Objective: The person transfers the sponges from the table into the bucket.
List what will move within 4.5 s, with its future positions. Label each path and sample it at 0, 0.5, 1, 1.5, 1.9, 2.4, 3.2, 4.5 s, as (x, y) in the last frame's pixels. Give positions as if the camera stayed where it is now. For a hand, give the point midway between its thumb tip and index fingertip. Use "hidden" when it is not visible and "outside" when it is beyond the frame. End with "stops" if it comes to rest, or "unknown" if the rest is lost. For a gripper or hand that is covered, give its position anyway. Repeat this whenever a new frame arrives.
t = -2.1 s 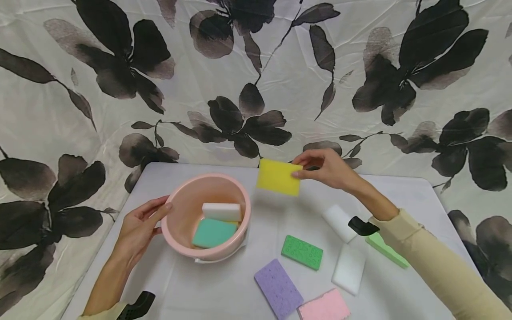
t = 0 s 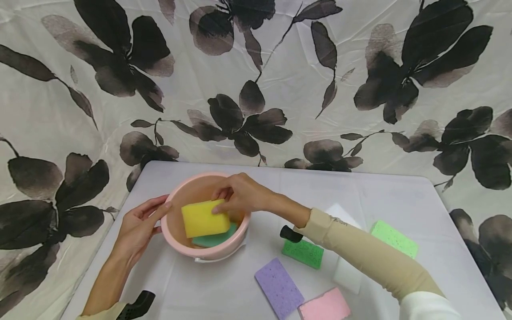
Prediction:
right hand: (208, 207) (203, 216) (211, 216) (213, 202) (224, 196) (245, 192) (271, 206) (291, 239)

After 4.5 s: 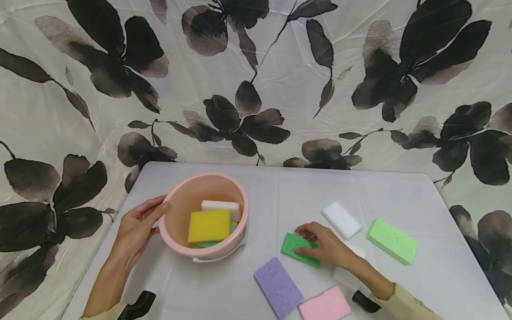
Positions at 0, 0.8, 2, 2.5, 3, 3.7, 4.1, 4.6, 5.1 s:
dark green sponge: (302, 250) (302, 254) (293, 234) (278, 224) (257, 211) (230, 206) (215, 205) (205, 218) (201, 227)
right hand: (289, 240) (289, 244) (287, 227) (272, 215) (253, 202) (226, 195) (211, 195) (200, 207) (195, 219)

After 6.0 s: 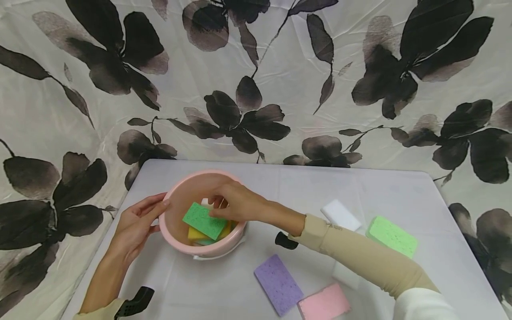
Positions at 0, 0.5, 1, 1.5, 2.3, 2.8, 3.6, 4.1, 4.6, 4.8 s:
purple sponge: (278, 284) (278, 284) (278, 284) (278, 284) (278, 284) (278, 284) (277, 281) (279, 269) (276, 256) (274, 250)
right hand: (204, 209) (217, 204) (235, 205) (253, 216) (263, 243) (266, 261) (268, 258) (271, 245) (269, 230) (267, 223)

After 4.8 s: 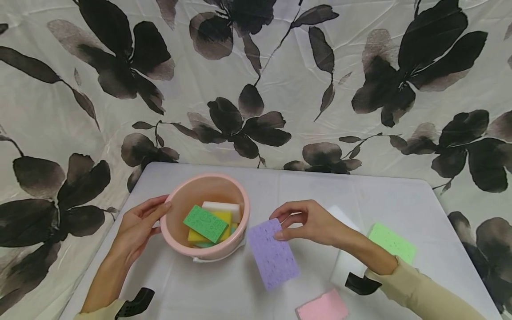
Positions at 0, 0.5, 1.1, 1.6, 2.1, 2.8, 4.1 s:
purple sponge: (273, 253) (263, 232) (245, 208) (233, 193) (222, 190) (216, 200) (215, 205)
right hand: (266, 227) (259, 206) (243, 186) (231, 172) (215, 169) (201, 181) (225, 188)

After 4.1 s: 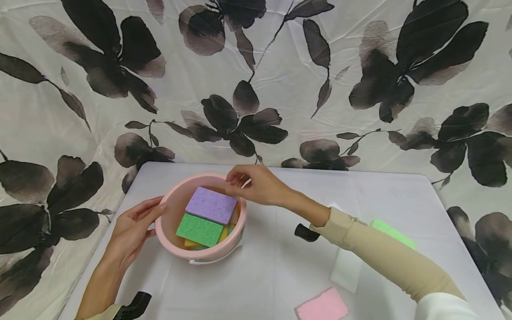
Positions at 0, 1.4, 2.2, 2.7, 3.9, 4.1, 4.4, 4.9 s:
pink sponge: (322, 306) (322, 306) (322, 306) (322, 306) (320, 311) (319, 311) (317, 311) (306, 299)
right hand: (221, 188) (273, 211) (290, 245) (295, 271) (303, 316) (303, 316) (304, 308) (294, 287)

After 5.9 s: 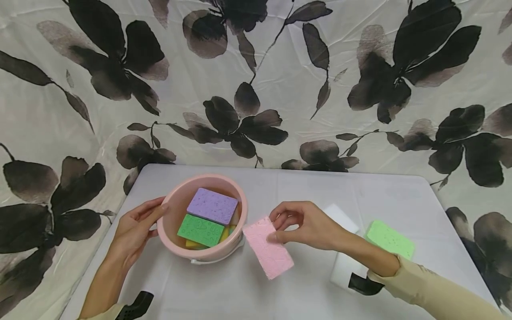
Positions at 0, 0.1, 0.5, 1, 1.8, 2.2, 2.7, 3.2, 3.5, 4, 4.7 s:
pink sponge: (268, 247) (265, 244) (251, 228) (231, 212) (203, 212) (196, 222) (194, 228) stops
right hand: (263, 231) (261, 226) (248, 212) (230, 197) (201, 197) (190, 208) (184, 216) (200, 207) (212, 201) (232, 194) (265, 192)

